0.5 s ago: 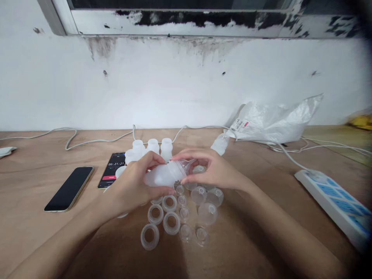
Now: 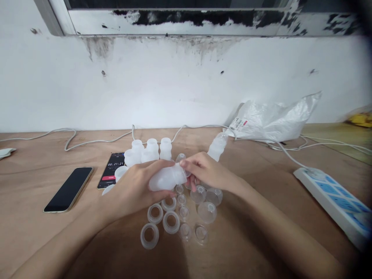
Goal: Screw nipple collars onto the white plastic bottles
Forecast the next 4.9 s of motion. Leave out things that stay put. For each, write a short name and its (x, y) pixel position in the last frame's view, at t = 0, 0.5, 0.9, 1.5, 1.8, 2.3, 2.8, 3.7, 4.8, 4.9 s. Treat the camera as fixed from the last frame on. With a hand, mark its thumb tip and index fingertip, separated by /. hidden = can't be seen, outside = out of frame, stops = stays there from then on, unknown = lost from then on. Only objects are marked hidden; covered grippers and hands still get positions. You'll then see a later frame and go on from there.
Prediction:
white plastic baby bottle: (164, 179) (162, 176) (161, 177) (163, 179) (163, 180) (166, 174) (162, 171) (161, 171) (150, 163) (150, 164)
clear collar with nipple fitted: (181, 174) (177, 171) (179, 171) (178, 173) (181, 175) (179, 168) (188, 163) (182, 165) (172, 157) (172, 157)
clear dome cap: (207, 212) (207, 212) (207, 212) (207, 212) (207, 212) (207, 212) (207, 212) (208, 212) (185, 154) (185, 154)
left hand: (173, 193)/(175, 168) (173, 190)/(173, 162) (176, 189)/(175, 162) (171, 192)/(170, 161) (175, 197)/(172, 159) (172, 185)/(170, 160) (169, 182)/(166, 161) (163, 181)/(159, 164) (155, 171)/(152, 164) (154, 171)/(151, 165)
right hand: (178, 161)/(184, 181) (179, 178)/(175, 168) (183, 182)/(174, 159) (174, 181)/(192, 182) (185, 195)/(170, 165) (175, 172)/(177, 165) (183, 171)/(184, 160) (215, 220)/(206, 206) (186, 165)/(178, 143) (186, 165)/(178, 145)

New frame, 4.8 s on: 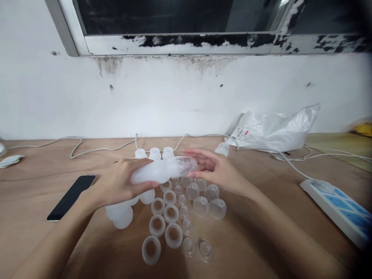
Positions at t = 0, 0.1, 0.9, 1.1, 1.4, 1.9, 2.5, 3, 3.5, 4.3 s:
white plastic baby bottle: (153, 173) (153, 173) (155, 176) (156, 177) (157, 178) (168, 182) (234, 172) (227, 172) stops
clear collar with nipple fitted: (174, 167) (174, 167) (176, 170) (176, 171) (178, 172) (189, 172) (241, 158) (233, 159) stops
clear dome cap: (187, 165) (187, 165) (188, 169) (187, 170) (188, 171) (201, 168) (247, 152) (237, 154) stops
left hand: (157, 180)/(155, 174) (157, 181)/(154, 174) (158, 184)/(155, 177) (157, 185)/(155, 178) (160, 187)/(156, 178) (174, 194)/(169, 178) (166, 188)/(167, 175) (167, 192)/(167, 177) (171, 201)/(175, 177) outside/(160, 257)
right hand: (188, 176)/(180, 154) (188, 176)/(180, 155) (186, 179)/(178, 159) (185, 181)/(177, 161) (185, 183)/(177, 162) (198, 182)/(186, 161) (235, 157)/(242, 156) (230, 162)/(231, 157) (234, 158)/(237, 146) outside/(172, 274)

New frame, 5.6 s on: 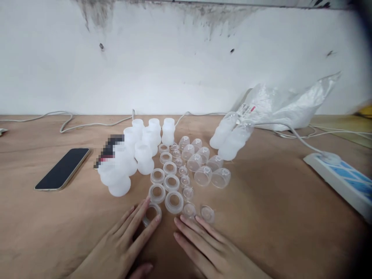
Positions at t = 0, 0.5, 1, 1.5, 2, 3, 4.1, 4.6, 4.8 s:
translucent screw collar ring: (174, 202) (174, 202) (174, 202) (174, 202) (174, 202) (171, 169) (173, 150) (172, 155) (169, 155)
clear silicone nipple: (207, 214) (207, 214) (207, 214) (207, 214) (207, 214) (203, 168) (177, 149) (174, 155) (173, 153)
left hand: (149, 255)/(160, 216) (148, 246)/(161, 220) (151, 232)/(170, 207) (154, 226)/(169, 199) (153, 227)/(162, 201) (170, 173)/(171, 181) (173, 149)/(174, 147) (179, 151)/(174, 152) (179, 151)/(172, 150)
right hand: (193, 259)/(176, 235) (193, 254)/(176, 236) (196, 223)/(178, 200) (193, 227)/(174, 196) (208, 228)/(204, 204) (207, 181)/(195, 167) (180, 147)/(171, 134) (173, 154)/(174, 162) (172, 155)/(169, 152)

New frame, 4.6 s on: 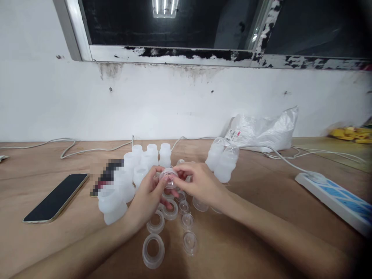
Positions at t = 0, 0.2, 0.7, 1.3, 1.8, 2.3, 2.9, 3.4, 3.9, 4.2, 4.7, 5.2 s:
translucent screw collar ring: (169, 178) (166, 179) (167, 180) (168, 180) (167, 180) (166, 180) (168, 181) (170, 183) (172, 192) (173, 190) (175, 179) (177, 178)
clear silicone nipple: (170, 178) (169, 177) (174, 179) (174, 175) (172, 176) (171, 177) (174, 177) (173, 179) (172, 183) (177, 186) (183, 177) (185, 174)
white plastic baby bottle: (112, 205) (112, 205) (112, 205) (112, 205) (112, 205) (112, 205) (112, 205) (112, 205) (112, 205) (112, 205) (112, 205) (134, 197)
left hand: (175, 175)/(170, 176) (175, 175)/(168, 174) (177, 180)/(176, 183) (174, 176)/(174, 171) (169, 176)/(174, 172) (169, 177)/(171, 172) (169, 177)/(174, 173) (166, 171)/(180, 181) (169, 173)/(175, 200) (168, 172)/(176, 198) (120, 205)/(100, 191) (138, 209)/(127, 191)
right hand: (170, 178)/(171, 186) (168, 179)/(166, 176) (170, 171)/(176, 185) (172, 173)/(181, 186) (174, 171)/(184, 184) (175, 175)/(182, 190) (178, 173)/(190, 184) (175, 169)/(185, 185) (171, 192)/(185, 190) (170, 202)/(169, 181) (176, 191)/(168, 174) (180, 191)/(171, 171)

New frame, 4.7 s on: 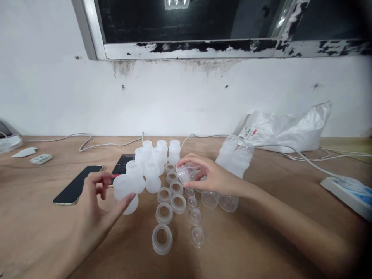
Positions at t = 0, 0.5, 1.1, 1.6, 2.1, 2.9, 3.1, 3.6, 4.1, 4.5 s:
translucent screw collar ring: (184, 174) (187, 173) (193, 178) (189, 182) (188, 182) (191, 184) (191, 182) stops
clear silicone nipple: (193, 173) (195, 170) (200, 175) (196, 178) (196, 180) (199, 184) (200, 181) (197, 179) stops
white plastic baby bottle: (126, 194) (145, 188) (172, 187) (168, 189) (169, 187) stops
left hand: (133, 195)/(116, 180) (149, 199)/(139, 182) (177, 197)/(172, 183) (178, 195)/(177, 183) (176, 197)/(176, 178) (176, 199)/(178, 175) stops
right hand: (185, 185)/(178, 169) (189, 186)/(181, 166) (196, 190)/(189, 168) (193, 195)/(185, 175) (190, 191)/(186, 175) (185, 168)/(199, 199) (190, 165)/(192, 185) (185, 179)/(189, 186) (193, 194)/(184, 173) (188, 177)/(185, 178)

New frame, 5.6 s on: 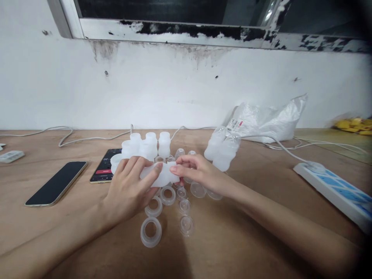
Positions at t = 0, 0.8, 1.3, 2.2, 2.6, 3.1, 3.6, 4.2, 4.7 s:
translucent screw collar ring: (173, 172) (173, 172) (167, 177) (164, 185) (169, 190) (171, 192) (173, 194) (177, 203) (290, 137)
clear silicone nipple: (181, 171) (182, 168) (178, 173) (172, 179) (179, 186) (180, 189) (182, 191) (186, 201) (310, 134)
white plastic baby bottle: (156, 175) (159, 180) (148, 186) (143, 197) (144, 198) (144, 198) (147, 200) (150, 209) (245, 141)
clear dome cap: (214, 193) (214, 193) (214, 193) (186, 177) (184, 186) (185, 189) (187, 191) (190, 202) (324, 135)
left hand: (155, 180)/(162, 166) (163, 187)/(161, 169) (155, 194)/(149, 176) (148, 203)/(145, 188) (148, 204)/(150, 188) (149, 206)/(151, 189) (152, 209)/(151, 192) (153, 219)/(158, 195) (146, 216)/(145, 183)
right hand: (168, 169)/(174, 175) (168, 178)/(170, 169) (199, 174)/(194, 160) (192, 185)/(189, 168) (190, 193)/(185, 175) (187, 196)/(180, 175) (186, 200)/(177, 181) (186, 210)/(177, 189) (300, 138)/(291, 132)

